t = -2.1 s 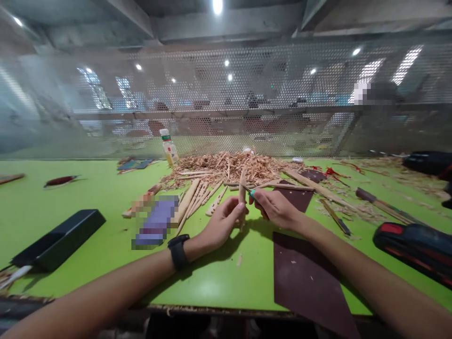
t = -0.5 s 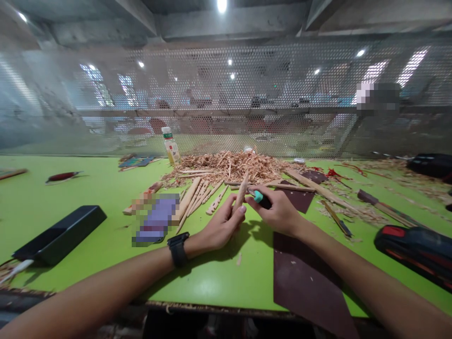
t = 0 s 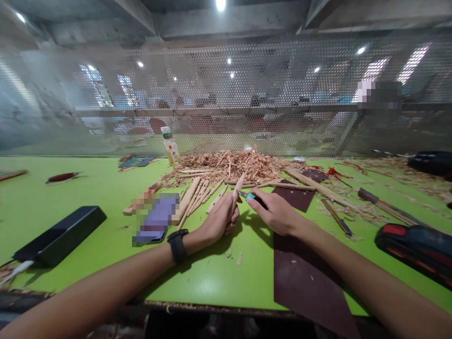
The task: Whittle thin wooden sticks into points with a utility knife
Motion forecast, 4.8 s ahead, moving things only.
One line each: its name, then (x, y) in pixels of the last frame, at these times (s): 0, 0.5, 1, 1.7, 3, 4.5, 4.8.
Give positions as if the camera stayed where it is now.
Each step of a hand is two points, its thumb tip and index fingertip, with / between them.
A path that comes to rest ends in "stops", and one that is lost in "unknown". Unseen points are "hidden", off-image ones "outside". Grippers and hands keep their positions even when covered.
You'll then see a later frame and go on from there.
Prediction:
left hand: (235, 193)/(238, 208) (234, 192)/(233, 208) (234, 195)/(233, 208) (241, 196)/(235, 199) (242, 200)/(235, 204) (238, 197)/(235, 205) (240, 204)/(235, 206)
right hand: (248, 201)/(248, 203) (246, 203)/(244, 199) (251, 195)/(251, 192) (245, 203)/(245, 203) (248, 198)/(249, 196) (250, 192)/(253, 197) (244, 205)/(247, 210)

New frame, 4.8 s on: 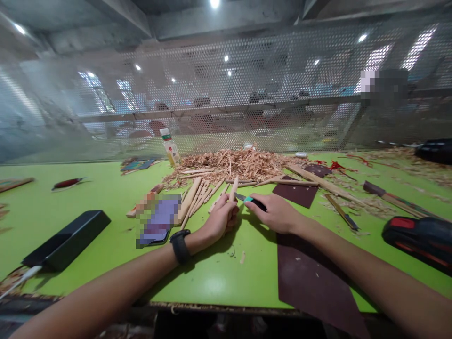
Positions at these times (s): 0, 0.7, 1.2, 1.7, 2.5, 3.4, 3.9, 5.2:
black and teal utility knife: (254, 202) (253, 200) (260, 193) (254, 202) (268, 183) (257, 199) (270, 183) (258, 199)
left hand: (241, 203)/(236, 205) (245, 195)/(239, 203) (239, 193)/(234, 201) (243, 199)/(236, 207) (240, 197)/(241, 210) (242, 195)/(238, 206) (242, 198)/(242, 209) (240, 195)/(239, 206)
right hand: (245, 203)/(249, 208) (244, 202)/(246, 201) (251, 194)/(254, 197) (245, 204)/(248, 208) (261, 182)/(262, 185) (250, 204)/(249, 201) (261, 184)/(261, 187) (250, 202)/(249, 197)

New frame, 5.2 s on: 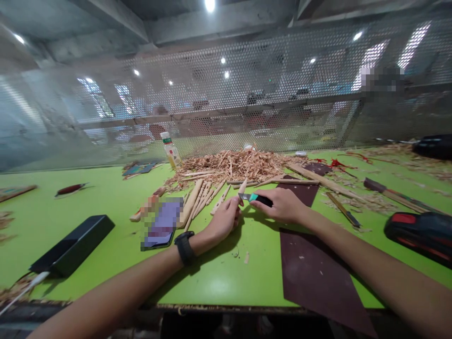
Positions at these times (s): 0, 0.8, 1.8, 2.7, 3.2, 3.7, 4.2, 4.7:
black and teal utility knife: (259, 199) (270, 183) (259, 202) (258, 198) (275, 182) (261, 199) (262, 191) (268, 187)
right hand: (251, 203)/(250, 198) (263, 185)/(264, 185) (249, 206)/(252, 207) (251, 203)/(250, 197) (264, 182)/(268, 186) (252, 202)/(254, 204) (257, 192)/(260, 191) (259, 188)/(258, 189)

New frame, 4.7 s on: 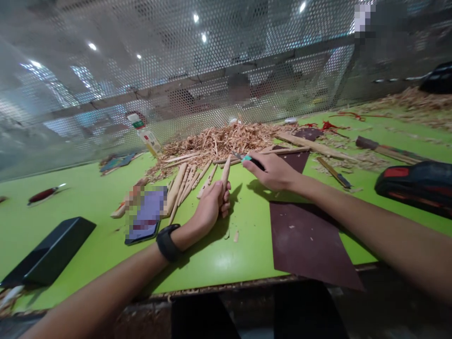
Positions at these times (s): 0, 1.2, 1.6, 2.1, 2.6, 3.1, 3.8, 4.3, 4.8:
pointed wooden stick: (224, 179) (223, 178) (221, 178) (221, 178) (230, 181) (221, 177) (223, 177) (222, 178) (234, 184)
black and teal utility knife: (253, 161) (252, 167) (246, 176) (245, 175) (266, 147) (246, 177) (249, 173) (248, 173) (272, 140)
left hand: (227, 177)/(231, 189) (222, 174)/(224, 194) (224, 174)/(225, 191) (225, 173)/(224, 191) (230, 178)/(228, 197) (221, 175)/(223, 191) (222, 175)/(222, 191) (222, 174)/(221, 192) (234, 181)/(228, 204)
right hand: (242, 164)/(244, 166) (240, 170)/(242, 172) (235, 181)/(244, 185) (237, 180)/(242, 176) (253, 149)/(257, 155) (236, 181)/(242, 183) (240, 178)/(243, 173) (238, 177)/(242, 175) (256, 141)/(259, 149)

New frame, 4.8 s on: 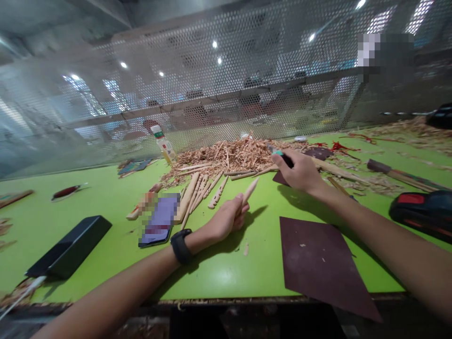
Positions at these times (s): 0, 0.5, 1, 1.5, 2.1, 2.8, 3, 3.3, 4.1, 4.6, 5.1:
pointed wooden stick: (246, 196) (236, 194) (236, 193) (236, 193) (236, 193) (240, 195) (239, 195) (241, 196) stops
black and teal utility knife: (284, 157) (260, 188) (260, 186) (270, 171) (262, 183) (265, 180) (263, 184) stops
left hand: (246, 193)/(240, 215) (235, 186)/(242, 200) (233, 185)/(241, 200) (238, 187)/(241, 203) (238, 188)/(242, 204) (245, 192)/(244, 208) (244, 191)/(244, 207) (246, 193)/(245, 209) (251, 197)/(243, 212) stops
right hand: (269, 158)/(271, 165) (249, 192)/(250, 189) (251, 190)/(252, 188) (259, 174)/(261, 174) (253, 187)/(254, 185) (255, 185)/(256, 183) (254, 188)/(255, 187) stops

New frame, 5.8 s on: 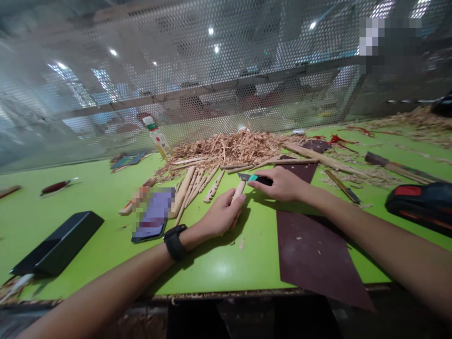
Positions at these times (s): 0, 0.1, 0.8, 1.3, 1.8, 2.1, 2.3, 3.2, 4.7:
pointed wooden stick: (238, 194) (238, 194) (237, 196) (237, 197) (235, 193) (234, 194) (236, 197) (231, 184) (225, 181)
black and teal utility knife: (260, 179) (259, 179) (258, 180) (258, 180) (255, 178) (257, 180) (256, 187) (253, 187) (262, 171)
left hand: (248, 194)/(239, 206) (249, 194)/(239, 207) (248, 197)/(240, 207) (248, 197)/(240, 207) (248, 196)/(242, 204) (242, 189)/(239, 204) (237, 187)/(238, 207) (232, 186)/(236, 195) (237, 184)/(232, 194)
right hand: (249, 184)/(248, 182) (249, 184)/(247, 183) (248, 186)/(245, 184) (248, 185)/(246, 184) (247, 186)/(248, 186) (248, 186)/(248, 187) (245, 190)/(246, 191) (243, 192)/(246, 192) (250, 174)/(252, 176)

